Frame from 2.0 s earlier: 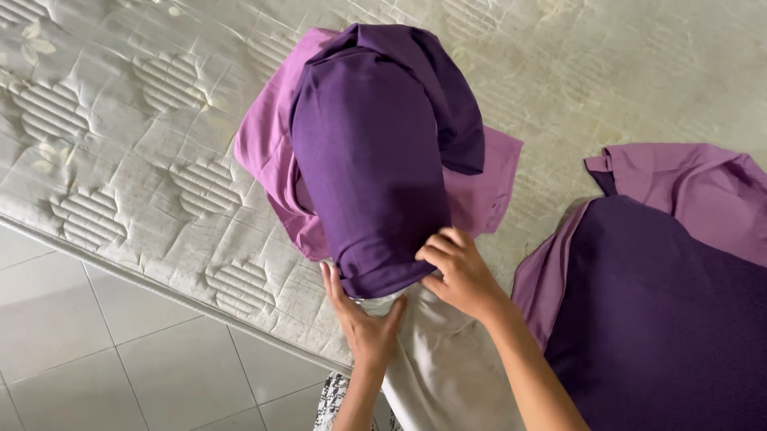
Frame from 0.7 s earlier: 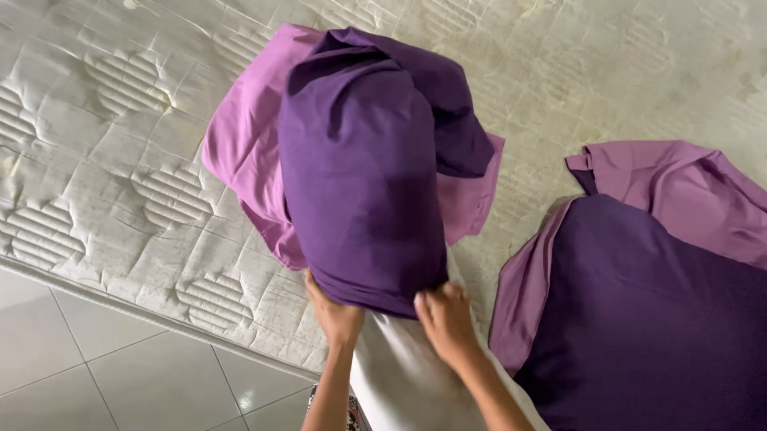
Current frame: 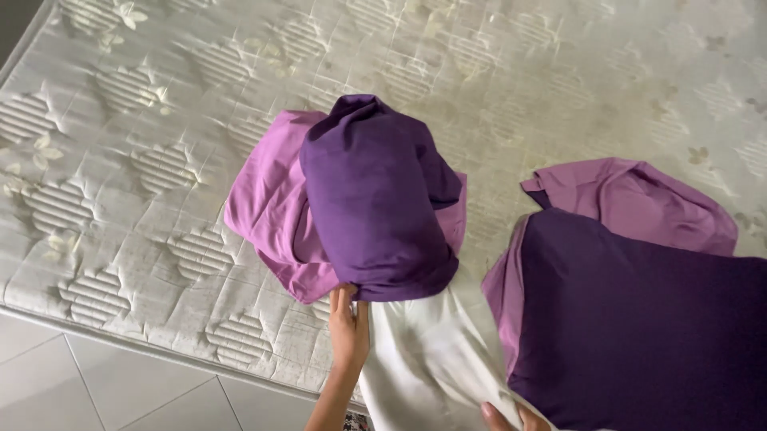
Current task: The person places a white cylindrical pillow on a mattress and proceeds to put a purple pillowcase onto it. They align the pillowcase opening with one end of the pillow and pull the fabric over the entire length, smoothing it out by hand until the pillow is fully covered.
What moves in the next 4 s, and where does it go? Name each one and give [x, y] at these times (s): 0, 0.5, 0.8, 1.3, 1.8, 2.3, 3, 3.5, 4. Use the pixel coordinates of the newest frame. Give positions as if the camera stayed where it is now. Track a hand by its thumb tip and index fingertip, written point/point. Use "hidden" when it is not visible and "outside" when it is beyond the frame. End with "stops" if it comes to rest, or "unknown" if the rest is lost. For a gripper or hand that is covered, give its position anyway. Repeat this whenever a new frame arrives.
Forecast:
white cylindrical pillow: [425, 357] [422, 337] [423, 347] [417, 359] [394, 368] [406, 347] [435, 308] [461, 275] [434, 301]
purple pillowcase: [378, 204] [369, 199] [362, 201] [356, 197] [363, 212] [355, 215] [383, 228] [375, 202] [352, 207]
left hand: [368, 300]/[361, 287] [410, 292]/[333, 280] [387, 308]/[330, 279] [373, 293]/[323, 267] [363, 315]/[352, 306] [393, 330]/[375, 317] [347, 205]/[330, 199] [322, 220]/[315, 214] [328, 243]/[316, 246]
right hand: [492, 410]/[495, 393] [485, 377]/[476, 367] [435, 259]/[431, 245] [396, 301]/[397, 301] [409, 317]/[398, 301] [362, 232]/[374, 191] [447, 160]/[430, 175] [377, 82]/[367, 65] [376, 196]/[368, 185]

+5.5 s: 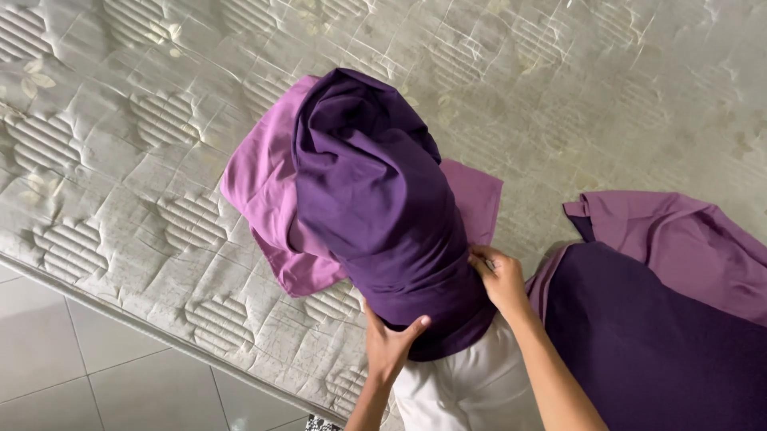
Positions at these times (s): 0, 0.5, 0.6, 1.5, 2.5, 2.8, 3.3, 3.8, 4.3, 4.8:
white cylindrical pillow: [461, 389] [470, 415] [468, 427] outside [455, 415] outside [436, 391] [433, 386] [435, 379] [430, 385]
purple pillowcase: [383, 215] [425, 240] [428, 238] [435, 248] [413, 212] [419, 234] [398, 216] [398, 215] [407, 216] [413, 214]
left hand: [432, 322]/[364, 291] [409, 306]/[390, 284] [415, 316]/[392, 290] [411, 346]/[412, 347] [434, 350]/[390, 294] [395, 327]/[390, 285] [374, 349]/[370, 330] [383, 260]/[354, 250] [384, 310]/[373, 325] [365, 247]/[353, 240]
right hand: [475, 263]/[474, 253] [474, 355]/[472, 349] [475, 380]/[473, 372] [495, 358]/[490, 348] [465, 315]/[458, 294] [420, 385]/[421, 388] [419, 242]/[413, 204] [432, 265]/[428, 256] [443, 272]/[447, 250] [412, 285]/[412, 284]

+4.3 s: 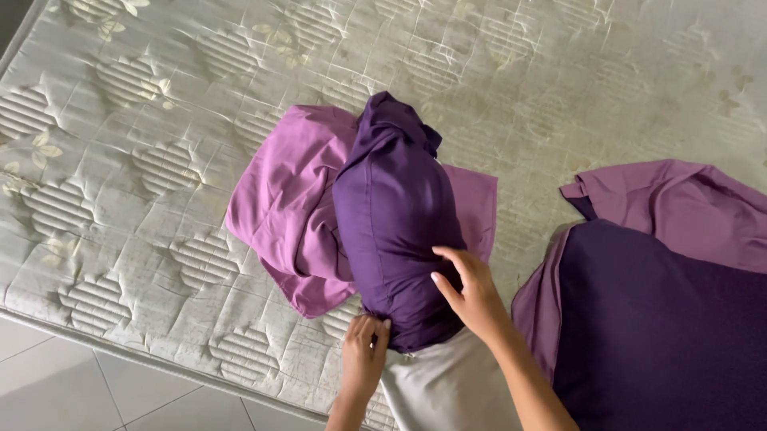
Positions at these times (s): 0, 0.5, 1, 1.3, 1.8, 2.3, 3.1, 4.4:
white cylindrical pillow: [446, 385] [442, 392] [468, 391] [477, 375] [491, 377] [502, 406] [537, 396] outside
purple pillowcase: [398, 227] [403, 225] [423, 224] [426, 223] [438, 218] [446, 249] [449, 242] [388, 250]
left hand: [389, 323]/[381, 339] [361, 264]/[351, 258] [425, 302]/[428, 321] [393, 255]/[399, 257] [422, 282]/[423, 304] [391, 283]/[404, 285] [423, 313]/[432, 325] [418, 359]/[356, 324]
right hand: [438, 278]/[439, 256] [410, 295]/[411, 294] [421, 279]/[419, 256] [454, 244]/[448, 246] [452, 267]/[462, 231] [467, 348]/[468, 346] [450, 308]/[438, 276] [442, 381]/[425, 378]

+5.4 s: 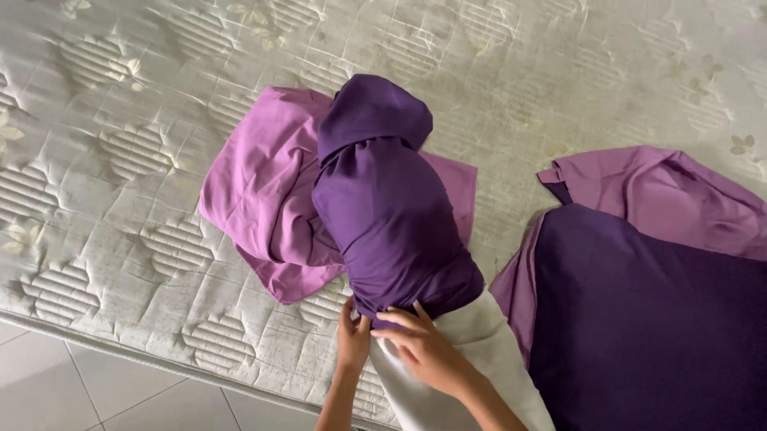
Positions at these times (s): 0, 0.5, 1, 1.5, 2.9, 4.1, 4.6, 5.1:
white cylindrical pillow: [467, 359] [470, 377] [465, 407] [525, 385] [423, 328] [423, 360] [465, 379] [467, 382]
purple pillowcase: [389, 210] [395, 193] [399, 221] [431, 200] [403, 158] [379, 192] [385, 229] [386, 224]
left hand: [368, 308]/[355, 293] [453, 326]/[411, 279] [407, 351]/[407, 312] [446, 335]/[402, 299] [352, 289]/[369, 271] [354, 315]/[353, 297] [378, 363]/[383, 364] [386, 364]/[378, 354]
right hand: [400, 340]/[385, 328] [460, 290]/[457, 279] [467, 333]/[469, 308] [446, 338]/[455, 348] [389, 360]/[400, 360] [426, 301]/[436, 265] [493, 326]/[500, 366] [440, 274]/[435, 254]

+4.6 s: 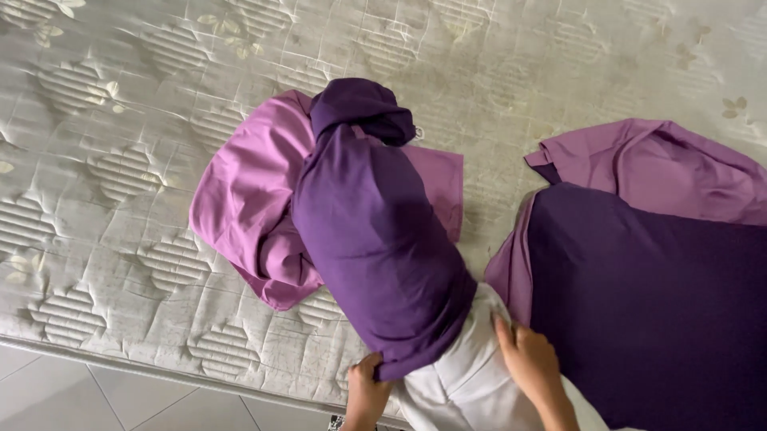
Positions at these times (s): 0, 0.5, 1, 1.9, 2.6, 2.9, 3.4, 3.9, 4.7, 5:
white cylindrical pillow: [473, 377] [473, 380] [465, 384] [492, 335] [465, 324] [450, 319] [478, 309] [479, 311] [478, 353] [483, 356]
purple pillowcase: [381, 233] [379, 230] [378, 233] [367, 241] [348, 222] [338, 217] [339, 223] [345, 227] [371, 216] [365, 222]
left hand: [387, 368]/[391, 369] [393, 369]/[385, 359] [388, 377]/[385, 356] [294, 222]/[300, 226] [260, 193]/[274, 204] [247, 169]/[257, 169] [303, 253]/[309, 252] [312, 288]/[325, 289] [354, 273]/[370, 271] [371, 312]/[374, 298]
right hand: [496, 322]/[506, 361] [437, 275]/[429, 255] [446, 320]/[449, 313] [386, 320]/[384, 315] [362, 135]/[366, 153] [347, 119]/[353, 84] [356, 242]/[351, 222] [371, 293]/[363, 282] [388, 299]/[386, 281] [395, 256]/[398, 244]

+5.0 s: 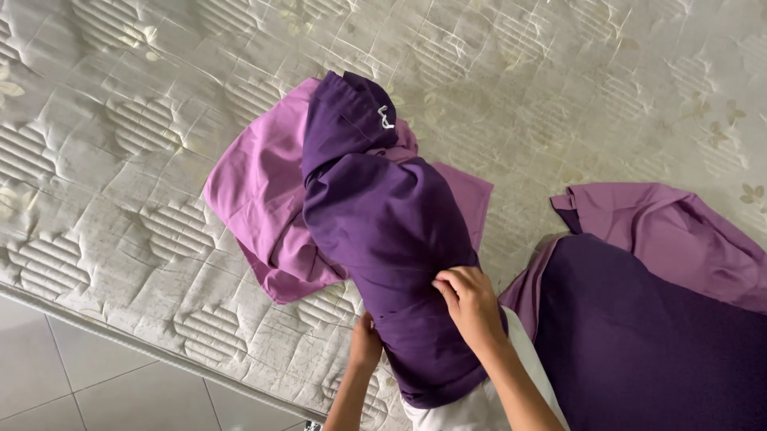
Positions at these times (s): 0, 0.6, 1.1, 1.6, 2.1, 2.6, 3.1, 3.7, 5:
white cylindrical pillow: [491, 405] [490, 394] [493, 389] [502, 403] [497, 410] outside outside outside outside
purple pillowcase: [398, 239] [400, 237] [404, 230] [410, 243] [379, 251] [383, 252] [390, 251] [379, 244] [380, 250]
left hand: [377, 327]/[382, 314] [371, 293]/[359, 289] [420, 269]/[418, 265] [400, 315]/[403, 310] [404, 347]/[357, 322] [362, 343]/[360, 324] [412, 362]/[347, 318] [370, 351]/[337, 311] [374, 368]/[358, 378]
right hand: [432, 288]/[438, 277] [463, 235]/[457, 224] [453, 223]/[445, 213] [467, 294]/[468, 273] [434, 385]/[432, 378] [438, 421]/outside [444, 308]/[445, 272] [423, 390]/[425, 390] [421, 285]/[421, 273]

